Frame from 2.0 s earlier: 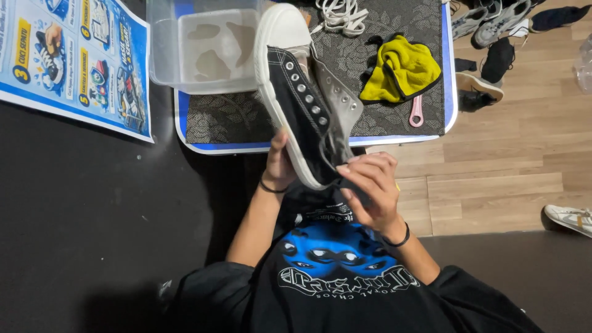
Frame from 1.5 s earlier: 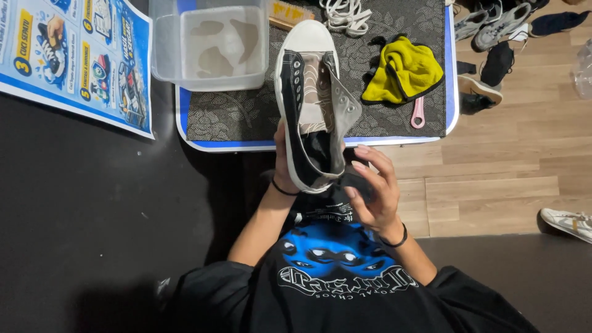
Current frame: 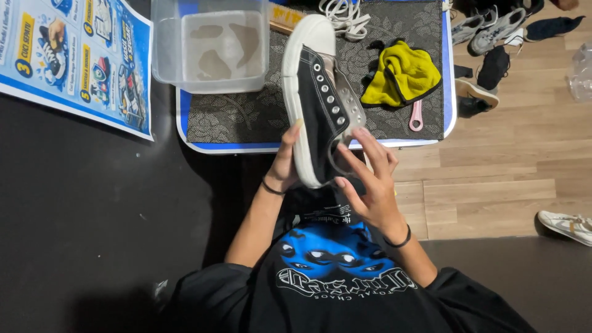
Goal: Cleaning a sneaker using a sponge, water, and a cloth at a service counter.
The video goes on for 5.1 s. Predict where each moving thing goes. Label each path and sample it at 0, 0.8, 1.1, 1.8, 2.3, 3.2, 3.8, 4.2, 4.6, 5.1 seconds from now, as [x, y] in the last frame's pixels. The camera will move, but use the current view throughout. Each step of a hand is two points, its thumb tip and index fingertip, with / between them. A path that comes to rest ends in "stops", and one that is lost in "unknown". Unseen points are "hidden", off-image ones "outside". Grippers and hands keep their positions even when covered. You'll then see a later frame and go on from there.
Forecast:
black canvas sneaker with white sole: [319, 102] [348, 106] [351, 92] [316, 97] [322, 96] [314, 102] [314, 102] [314, 102] [314, 102] [312, 95]
yellow and dark gray cloth: [401, 75] [401, 75] [401, 75] [401, 75] [401, 75] [401, 75] [404, 78] [419, 77] [414, 76] [402, 92]
left hand: [303, 121]/[333, 116] [342, 155]/[334, 106] [303, 112]/[302, 88] [293, 89]/[304, 82] [308, 93]/[298, 76] [301, 102]/[294, 78] [305, 104]/[297, 80] [305, 106]/[296, 81] [304, 105]/[295, 83] [348, 130]/[327, 115]
right hand: [336, 178]/[340, 147] [360, 164]/[369, 140] [359, 144]/[383, 120] [320, 166]/[342, 128] [319, 164]/[348, 126] [378, 101]/[401, 76] [441, 65]/[419, 62] [460, 73]/[440, 53] [433, 81]/[425, 71] [423, 90]/[406, 84]

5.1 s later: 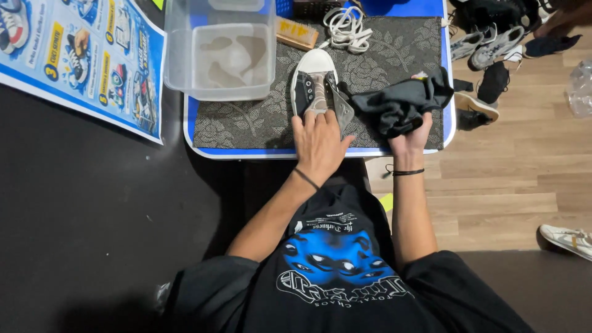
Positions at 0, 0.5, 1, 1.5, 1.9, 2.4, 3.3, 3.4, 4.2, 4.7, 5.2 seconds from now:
black canvas sneaker with white sole: [317, 104] [311, 105] [305, 107] [307, 106] [308, 110] [322, 109] [317, 110] [323, 108] [318, 99] [318, 99] [320, 106]
yellow and dark gray cloth: [404, 103] [384, 85] [321, 91] [349, 110] [316, 85] [357, 157] [322, 104] [292, 132] [282, 123] [313, 137] [277, 141]
left hand: [351, 138]/[332, 123] [312, 119]/[316, 124] [307, 122]/[292, 142] [299, 124]/[302, 135] [310, 124]/[312, 135] [319, 129]/[326, 130] [358, 174]/[340, 145] [357, 178]/[340, 161] [281, 157]/[276, 137] [307, 150]/[301, 117] [275, 130]/[260, 106]
right hand: [424, 102]/[408, 96] [387, 78]/[399, 63] [339, 109]/[316, 79] [348, 121]/[339, 97] [324, 111]/[305, 87] [368, 166]/[361, 151] [329, 122]/[323, 104] [310, 141]/[293, 135] [309, 123]/[296, 125] [312, 138]/[305, 124] [302, 162]/[311, 117]

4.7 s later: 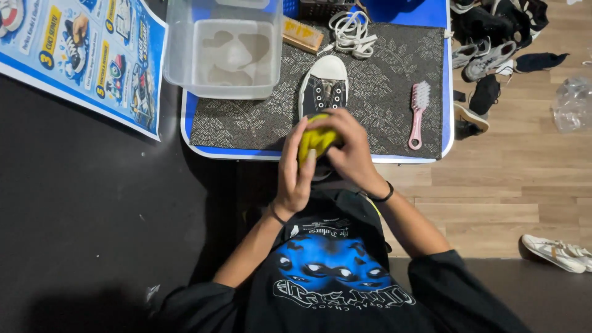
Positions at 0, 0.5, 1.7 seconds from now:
yellow and dark gray cloth: [318, 142] [281, 144] [326, 154]
left hand: [310, 154]/[305, 120] [279, 131]/[264, 106] [326, 160]/[327, 135]
right hand: [314, 141]/[309, 127] [304, 166]/[316, 121] [339, 157]/[334, 158]

